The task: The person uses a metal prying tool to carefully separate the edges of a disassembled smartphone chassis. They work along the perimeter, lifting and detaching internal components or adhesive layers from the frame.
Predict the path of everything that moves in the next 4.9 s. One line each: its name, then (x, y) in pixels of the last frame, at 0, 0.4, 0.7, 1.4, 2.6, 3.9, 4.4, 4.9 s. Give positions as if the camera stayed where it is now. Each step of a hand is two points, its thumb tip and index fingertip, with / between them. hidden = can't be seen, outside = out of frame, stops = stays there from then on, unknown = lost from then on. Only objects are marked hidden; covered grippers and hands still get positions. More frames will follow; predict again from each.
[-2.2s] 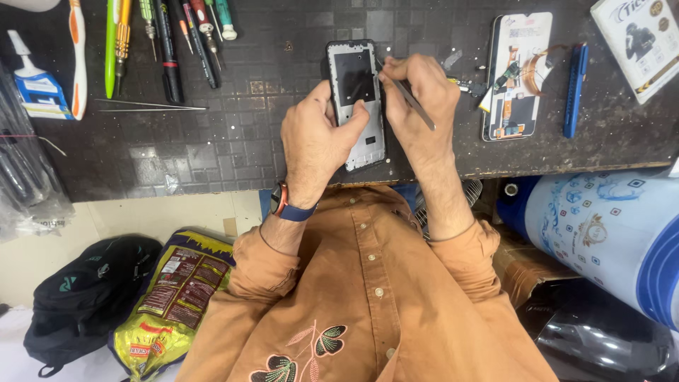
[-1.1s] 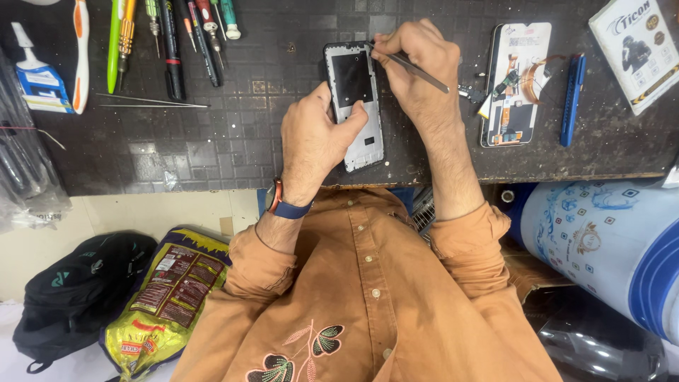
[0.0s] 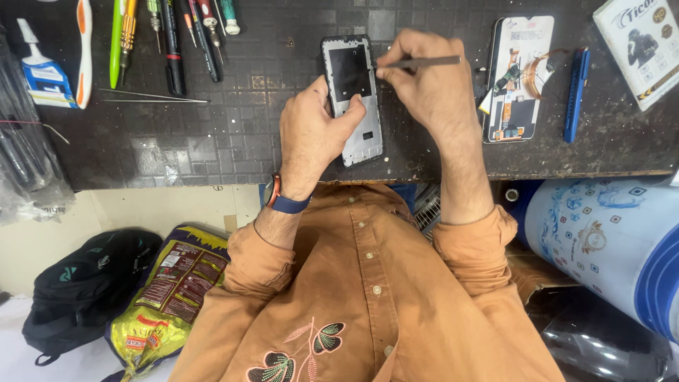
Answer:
gray smartphone chassis with black rim: (352, 101) (353, 101) (353, 102) (339, 86) stops
flat metal tweezers: (416, 64) (415, 139) (418, 155) (436, 131) (441, 123) (440, 122) (441, 118) (435, 118)
left hand: (361, 97)/(347, 93) (360, 99)/(349, 94) (361, 98)/(348, 96) (348, 101)/(338, 85) (348, 106)/(335, 87) (349, 107)/(336, 87) (349, 104)/(336, 87) (349, 99)/(336, 95)
right hand: (377, 66)/(389, 64) (387, 143)/(395, 136) (386, 158)/(394, 151) (439, 130)/(435, 124) (419, 124)/(427, 115) (417, 122)/(424, 115) (415, 118)/(417, 115) (409, 121)/(410, 118)

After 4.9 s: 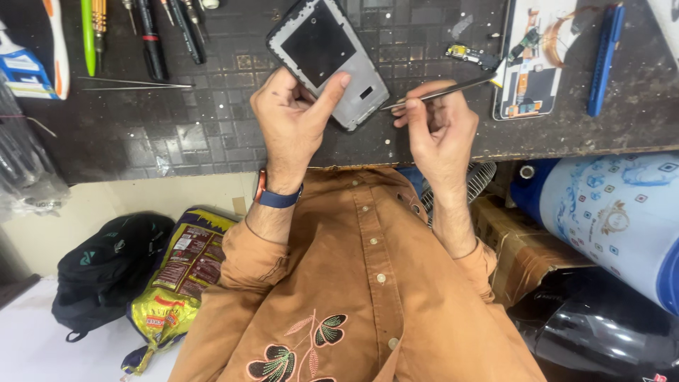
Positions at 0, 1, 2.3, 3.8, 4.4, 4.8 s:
flat metal tweezers: (440, 92) (434, 98) (436, 95) (412, 113) (400, 124) (396, 121)
left hand: (342, 76)/(328, 71) (342, 75)/(328, 66) (358, 90)/(329, 60) stops
right hand: (411, 97)/(412, 93) (406, 99)/(407, 97) (407, 95)/(407, 95) (388, 113)/(384, 113) (372, 123)/(371, 122) (365, 119)/(365, 114)

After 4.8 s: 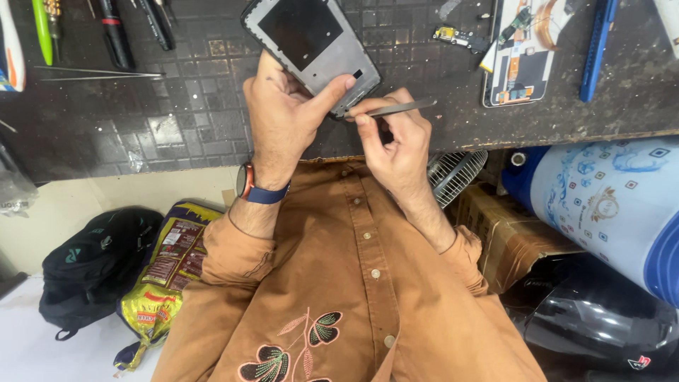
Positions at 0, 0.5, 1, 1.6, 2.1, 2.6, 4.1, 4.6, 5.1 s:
gray smartphone chassis with black rim: (311, 46) (311, 49) (310, 49) (310, 48) (311, 46) (312, 47) (328, 62) stops
flat metal tweezers: (387, 109) (386, 111) (388, 112) (384, 113) (385, 102) (388, 101) (438, 99) (433, 103) (437, 99)
left hand: (347, 76)/(313, 45) (347, 76)/(313, 45) (345, 76)/(312, 45) (344, 76)/(313, 45) (345, 76)/(314, 50) (346, 77)/(317, 51) (364, 114)/(346, 74) (365, 116)/(355, 86) (359, 110)/(353, 97)
right hand: (355, 107)/(354, 102) (353, 107)/(351, 107) (359, 106)/(359, 109) (355, 112)/(352, 110) (354, 108)/(351, 106) (353, 105)/(352, 103) (397, 85)/(394, 77) (384, 97)/(384, 88) (390, 92)/(390, 84)

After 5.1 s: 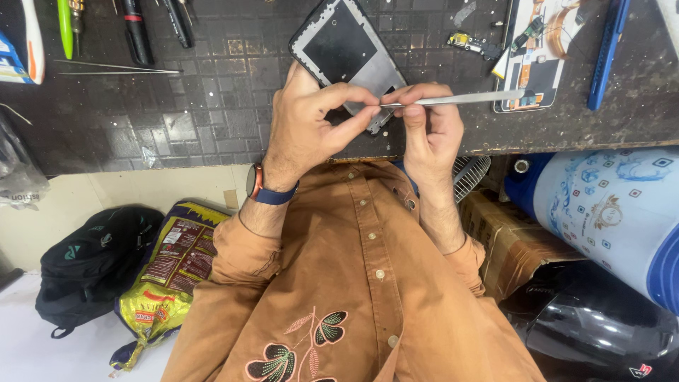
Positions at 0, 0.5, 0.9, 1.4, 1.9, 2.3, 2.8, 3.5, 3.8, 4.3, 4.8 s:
gray smartphone chassis with black rim: (349, 63) (350, 60) (341, 70) (343, 86) (344, 50) stops
flat metal tweezers: (451, 100) (442, 91) (424, 94) (440, 91) (481, 66) (485, 51) (483, 50) (477, 56) (478, 57) (477, 58) (471, 61)
left hand: (373, 110)/(368, 97) (343, 78)/(339, 74) (229, 51)/(236, 42) (328, 57)/(319, 44) (334, 58)/(297, 31) (333, 60)/(296, 38) stops
right hand: (405, 92)/(404, 84) (419, 104)/(410, 107) (413, 104)/(400, 107) (418, 99)/(406, 98) (439, 67)/(448, 54) (445, 53)/(451, 44) (444, 52)/(448, 45) (438, 53)/(441, 50) (438, 52)/(440, 51) (440, 51)/(442, 50) (432, 54)/(438, 53)

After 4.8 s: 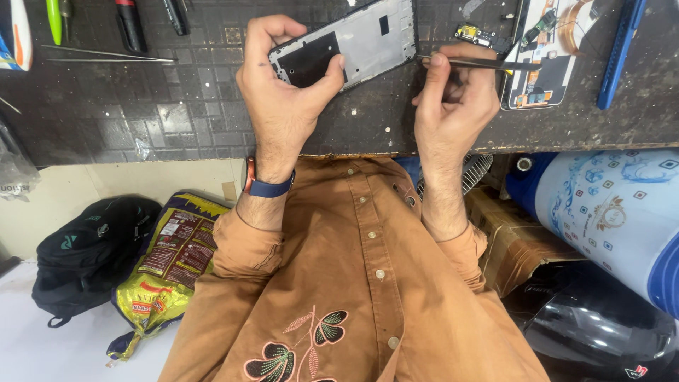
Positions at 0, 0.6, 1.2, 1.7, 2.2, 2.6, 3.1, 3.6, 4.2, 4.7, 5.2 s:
gray smartphone chassis with black rim: (345, 48) (343, 51) (350, 50) (352, 47) (351, 47) (351, 46) (351, 46) (351, 46) (361, 45) stops
flat metal tweezers: (480, 62) (476, 59) (475, 56) (475, 57) (472, 75) (478, 74) (480, 74) (474, 73) (470, 70) (484, 72) (484, 73)
left hand: (338, 57)/(296, 31) (340, 54)/(292, 36) (346, 56)/(299, 36) (347, 55)/(300, 35) (345, 57)/(300, 40) (345, 56)/(300, 38) (344, 55)/(299, 37) (345, 54)/(298, 36) (353, 56)/(308, 36) stops
right hand: (439, 53)/(446, 52) (435, 55)/(436, 55) (439, 46)/(437, 46) (430, 58)/(431, 56) (448, 65)/(455, 61) (455, 65)/(459, 64) (455, 65)/(458, 64) (446, 62)/(450, 61) (444, 60)/(445, 60) (461, 62)/(461, 62) (458, 63)/(458, 61)

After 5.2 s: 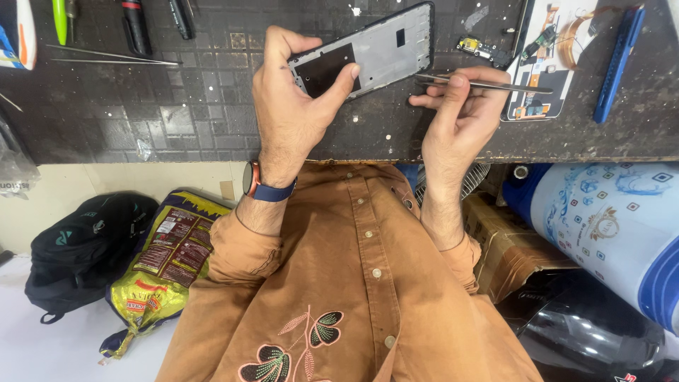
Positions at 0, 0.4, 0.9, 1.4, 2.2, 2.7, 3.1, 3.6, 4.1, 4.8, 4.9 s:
flat metal tweezers: (484, 85) (480, 80) (483, 80) (491, 87) (460, 87) (476, 89) (480, 84) (465, 94) (436, 105) stops
left hand: (354, 65)/(310, 44) (355, 64)/(309, 43) (354, 66)/(308, 45) (358, 70)/(314, 49) (358, 70)/(312, 51) (358, 71)/(312, 52) (360, 72)/(314, 53) stops
right hand: (459, 74)/(459, 72) (452, 71)/(454, 72) (455, 73)/(457, 73) (467, 77)/(470, 71) (430, 80)/(433, 80) (447, 77)/(449, 77) (452, 76)/(451, 74) (437, 85)/(439, 85) (407, 96)/(410, 93) (402, 82)/(406, 80) (400, 82)/(406, 82)

